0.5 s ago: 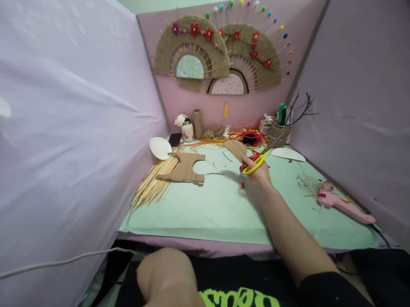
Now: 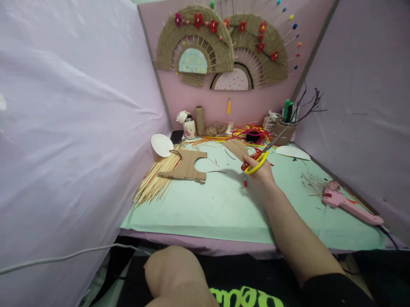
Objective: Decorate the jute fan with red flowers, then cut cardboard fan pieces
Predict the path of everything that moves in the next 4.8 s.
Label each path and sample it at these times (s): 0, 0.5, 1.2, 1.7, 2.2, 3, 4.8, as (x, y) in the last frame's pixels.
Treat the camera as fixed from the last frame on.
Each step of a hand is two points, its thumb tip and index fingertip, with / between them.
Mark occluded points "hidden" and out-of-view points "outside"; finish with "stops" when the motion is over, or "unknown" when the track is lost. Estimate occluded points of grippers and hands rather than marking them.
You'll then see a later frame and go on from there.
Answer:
red and yellow scissors: (260, 158) (262, 157) (262, 155) (271, 156) (281, 157) (245, 161) (229, 175)
small cardboard semicircle: (237, 149) (237, 149) (234, 148) (245, 141) (258, 140) (223, 156) (256, 152)
large cardboard sheet with curved cutouts: (186, 165) (186, 165) (188, 159) (212, 143) (213, 145) (215, 147) (238, 148)
right hand: (242, 155)/(252, 157) (241, 155)/(250, 158) (241, 155)/(250, 156) (249, 149)/(257, 154) (260, 147)/(267, 154) (228, 165)/(233, 164) (248, 150)/(251, 149)

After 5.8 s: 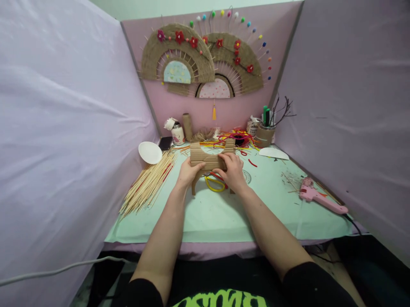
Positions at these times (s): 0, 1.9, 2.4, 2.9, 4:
small cardboard semicircle: (215, 162) (209, 175) (217, 152) (245, 146) (215, 187)
large cardboard sheet with curved cutouts: (210, 159) (175, 141) hidden hidden (216, 188)
left hand: (205, 162)/(201, 157) (157, 155)/(163, 152) unknown
right hand: (214, 168)/(217, 156) (213, 174)/(213, 172) (219, 153)/(222, 150) (242, 147)/(247, 145) (224, 155)/(222, 152)

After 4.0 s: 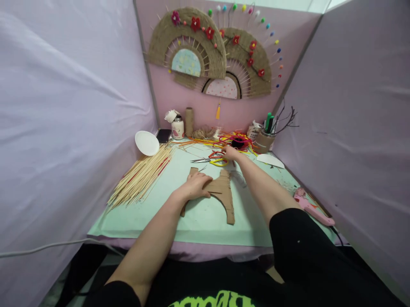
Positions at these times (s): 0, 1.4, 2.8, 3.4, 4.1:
small cardboard semicircle: (213, 186) (214, 187) (214, 188) (216, 188) (222, 186)
red and silver pen: hidden (233, 162) (224, 184) (228, 181) (238, 183)
left hand: (211, 196)/(213, 180) (208, 191)/(208, 181) (204, 196)/(209, 191) (206, 198)/(211, 191) (197, 198)/(203, 185)
right hand: (223, 156)/(221, 152) (232, 158)/(230, 154) (224, 192)/(219, 185) (227, 193)/(222, 184) (233, 193)/(233, 185)

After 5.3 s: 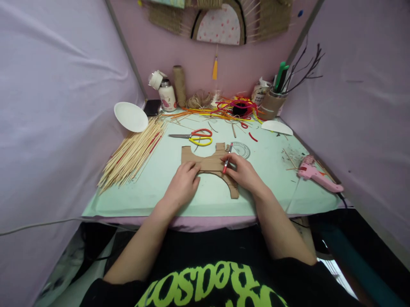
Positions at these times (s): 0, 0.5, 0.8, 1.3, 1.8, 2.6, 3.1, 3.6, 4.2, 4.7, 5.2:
red and silver pen: (227, 159) (226, 158) (227, 159) (227, 159) (227, 160) (257, 146) (263, 152) (257, 153) (203, 140) (189, 150) (183, 152)
left hand: (198, 174)/(202, 165) (225, 188)/(217, 166) (226, 190)/(217, 167) (226, 187)/(217, 166) (224, 185)/(217, 166) (221, 182)/(217, 164) (201, 162)/(211, 148) (204, 162)/(213, 155) (228, 174)/(220, 163) (230, 176)/(225, 159) (231, 175)/(224, 159)
right hand: (225, 168)/(222, 161) (226, 167)/(221, 159) (226, 168)/(220, 161) (226, 167)/(220, 160) (226, 168)/(219, 160) (251, 150)/(255, 147) (265, 148)/(258, 150) (258, 149)/(253, 151) (199, 137)/(201, 140) (184, 150)/(188, 154) (180, 154)/(184, 158)

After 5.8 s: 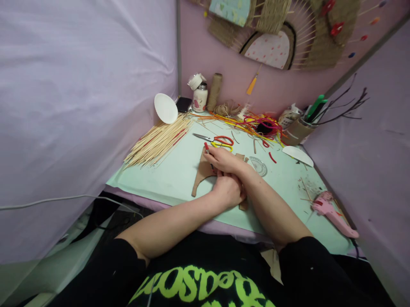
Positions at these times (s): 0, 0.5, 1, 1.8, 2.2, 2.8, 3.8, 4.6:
red and silver pen: (208, 153) (210, 152) (214, 155) (224, 149) (228, 150) (234, 150) (245, 154) (256, 166)
right hand: (205, 154)/(207, 158) (206, 153)/(208, 157) (211, 149)/(212, 154) (220, 145)/(220, 150) (224, 147)/(224, 150) (231, 146)/(231, 149) (242, 152)/(241, 156) (253, 162)/(251, 165)

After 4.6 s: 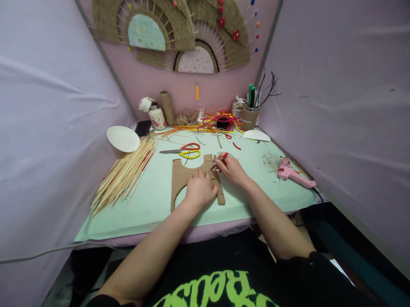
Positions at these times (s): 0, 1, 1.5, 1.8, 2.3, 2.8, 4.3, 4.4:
red and silver pen: (219, 162) (226, 172) (226, 173) (227, 172) (219, 177) (218, 181) (201, 183) (201, 183)
left hand: (215, 182)/(208, 174) (214, 183)/(208, 174) (213, 183)/(208, 175) (213, 183)/(208, 175) (213, 183)/(209, 175) (197, 173)/(203, 175) stops
right hand: (216, 160)/(216, 163) (222, 170)/(222, 173) (221, 172)/(222, 175) (222, 172)/(222, 175) (218, 175)/(210, 171) (215, 178)/(211, 177) (194, 183)/(189, 183) (194, 183)/(189, 183)

